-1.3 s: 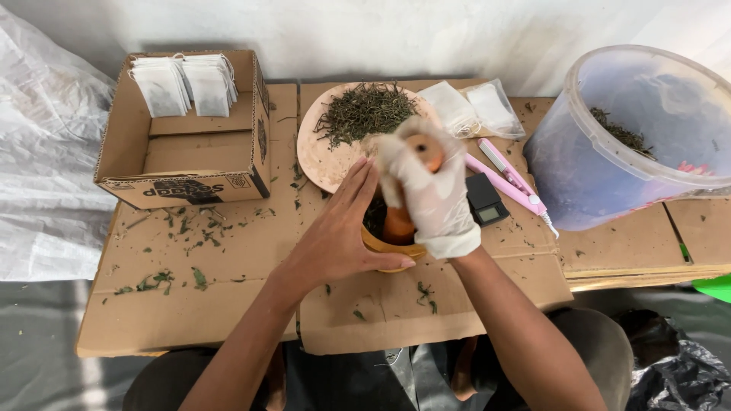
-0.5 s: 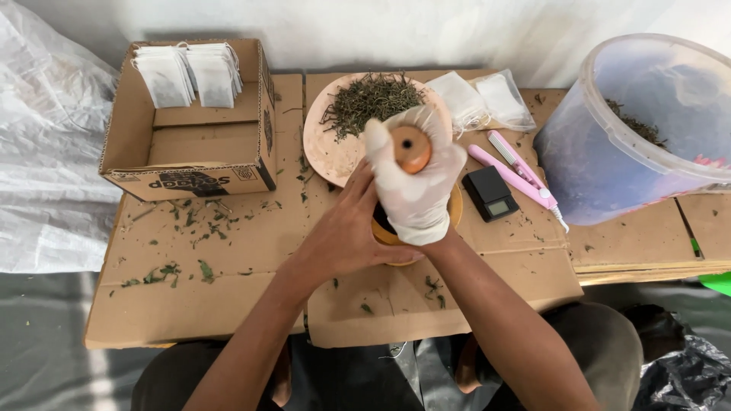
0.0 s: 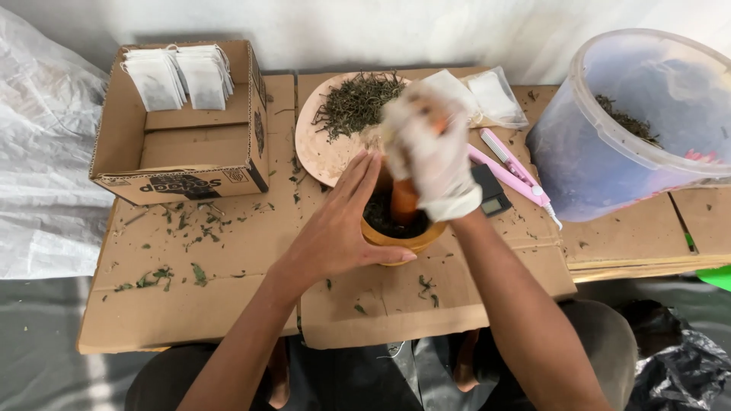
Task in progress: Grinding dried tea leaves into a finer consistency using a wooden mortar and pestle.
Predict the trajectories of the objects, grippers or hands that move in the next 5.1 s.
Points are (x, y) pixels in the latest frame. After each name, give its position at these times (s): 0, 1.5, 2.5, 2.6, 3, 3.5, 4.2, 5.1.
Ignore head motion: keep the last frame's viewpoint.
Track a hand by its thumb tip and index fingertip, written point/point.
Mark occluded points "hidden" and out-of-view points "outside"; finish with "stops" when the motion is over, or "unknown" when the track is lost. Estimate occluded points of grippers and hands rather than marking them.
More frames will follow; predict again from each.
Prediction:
wooden pestle: (415, 171) (383, 178) (407, 174) (411, 176) (414, 175) (417, 171) (392, 182) (399, 183)
right hand: (383, 107)/(385, 126) (334, 147)/(354, 159) (404, 98)/(401, 150) (425, 92)/(414, 129) (376, 112)/(392, 143) (410, 114)/(419, 131) (346, 127)/(370, 160) (362, 121)/(374, 152)

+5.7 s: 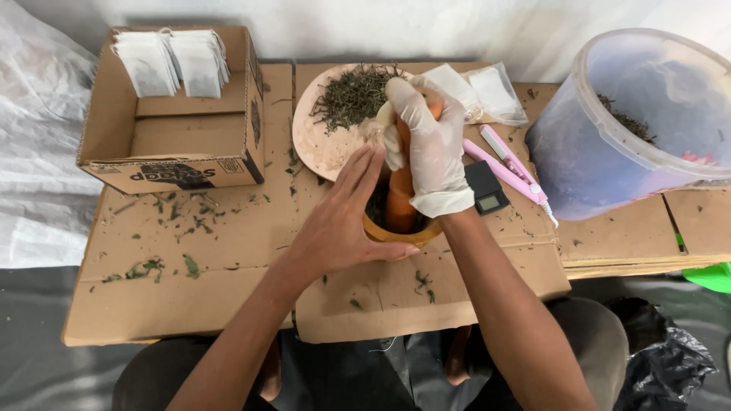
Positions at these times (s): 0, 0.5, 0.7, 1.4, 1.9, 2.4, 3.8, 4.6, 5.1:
wooden pestle: (408, 171) (421, 188) (434, 175) (438, 168) (429, 175) (429, 179) (413, 167) (436, 166) (429, 171)
right hand: (392, 90)/(391, 106) (397, 146)/(391, 156) (444, 104)/(427, 125) (430, 111)/(427, 125) (457, 105)/(432, 130) (453, 121)/(431, 122) (408, 94)/(407, 115) (420, 95)/(421, 112) (407, 113)/(404, 129)

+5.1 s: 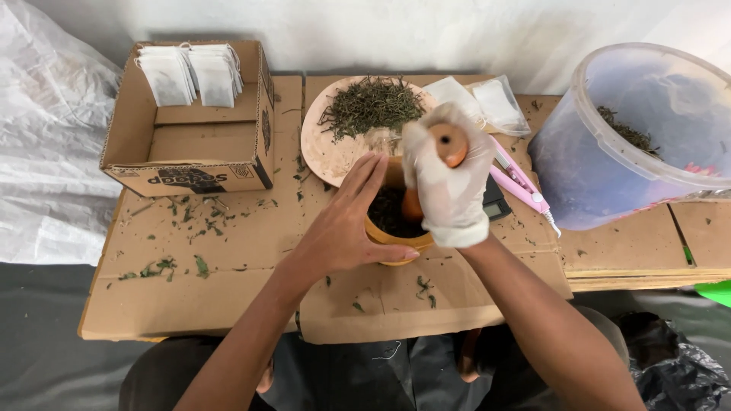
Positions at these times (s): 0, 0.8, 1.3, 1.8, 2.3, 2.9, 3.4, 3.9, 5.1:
wooden pestle: (426, 179) (411, 189) (412, 181) (406, 190) (412, 182) (410, 199) (407, 172) (407, 186) (404, 175)
right hand: (404, 125)/(402, 140) (397, 136)/(396, 159) (405, 118)/(398, 148) (386, 136)/(390, 156) (411, 114)/(404, 146) (367, 162)/(379, 177) (403, 92)/(398, 119) (357, 131)/(363, 148) (368, 121)/(380, 139)

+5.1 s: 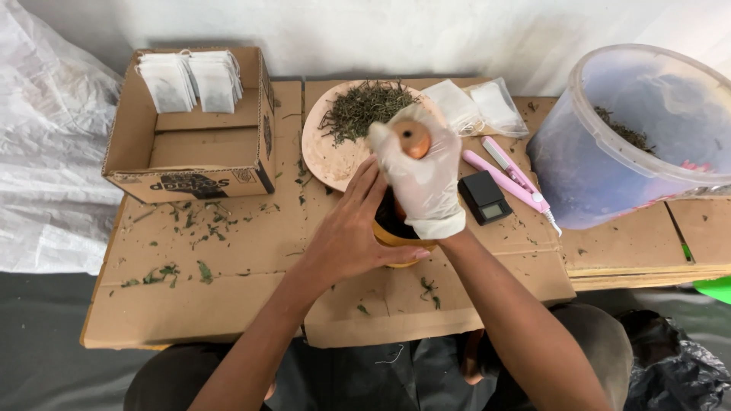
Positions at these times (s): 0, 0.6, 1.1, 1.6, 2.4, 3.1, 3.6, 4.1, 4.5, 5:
wooden pestle: (409, 174) (431, 176) (434, 185) (430, 182) (441, 182) (416, 175) (427, 175) (427, 184) (427, 185) (417, 164)
right hand: (373, 120)/(384, 138) (410, 115)/(406, 138) (436, 137)/(442, 153) (459, 117)/(442, 153) (455, 111)/(446, 146) (383, 133)/(385, 153) (448, 102)/(426, 151) (414, 123)/(420, 162) (444, 118)/(431, 160) (388, 88)/(400, 119)

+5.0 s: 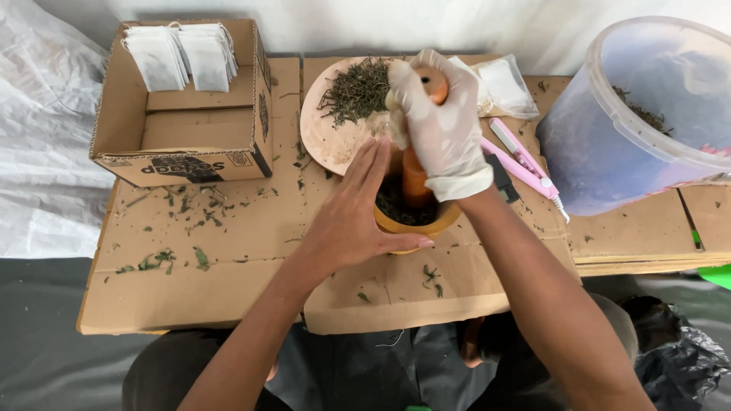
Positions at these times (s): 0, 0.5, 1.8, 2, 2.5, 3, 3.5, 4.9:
wooden pestle: (421, 148) (429, 158) (440, 162) (432, 174) (413, 209) (420, 171) (426, 172) (430, 161)
left hand: (430, 242)/(386, 140) (431, 242)/(386, 137) (431, 241)/(388, 142) (429, 240)/(386, 141) (406, 243)/(388, 147) (429, 240)/(386, 141) stops
right hand: (390, 63)/(404, 99) (482, 54)/(451, 95) (504, 79)/(470, 108) (452, 125)/(443, 138) (363, 202)/(377, 179) (405, 119)/(415, 150) (417, 106)/(414, 140) (439, 71)/(421, 114)

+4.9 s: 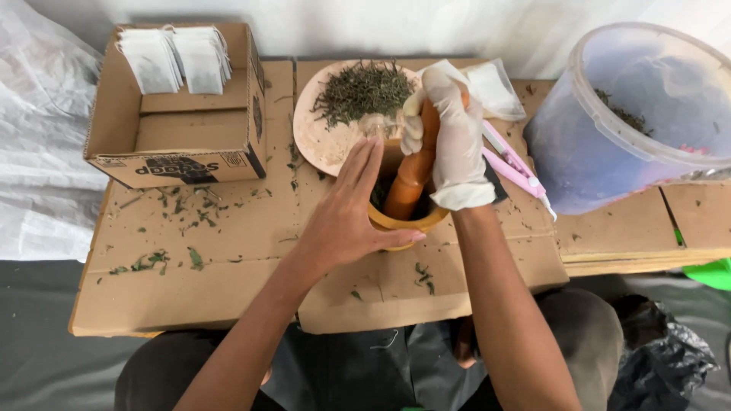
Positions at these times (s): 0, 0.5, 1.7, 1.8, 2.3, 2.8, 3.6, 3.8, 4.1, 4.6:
wooden pestle: (420, 158) (418, 156) (418, 161) (418, 162) (429, 169) (417, 178) (408, 161) (393, 169) (410, 167) (438, 151)
right hand: (428, 72)/(411, 113) (450, 77)/(425, 117) (410, 104)/(407, 128) (416, 111)/(408, 149) (408, 136)/(412, 150) (373, 156)/(393, 166) (371, 116)/(387, 144) (340, 147)/(369, 158) (371, 120)/(385, 145) (432, 65)/(419, 107)

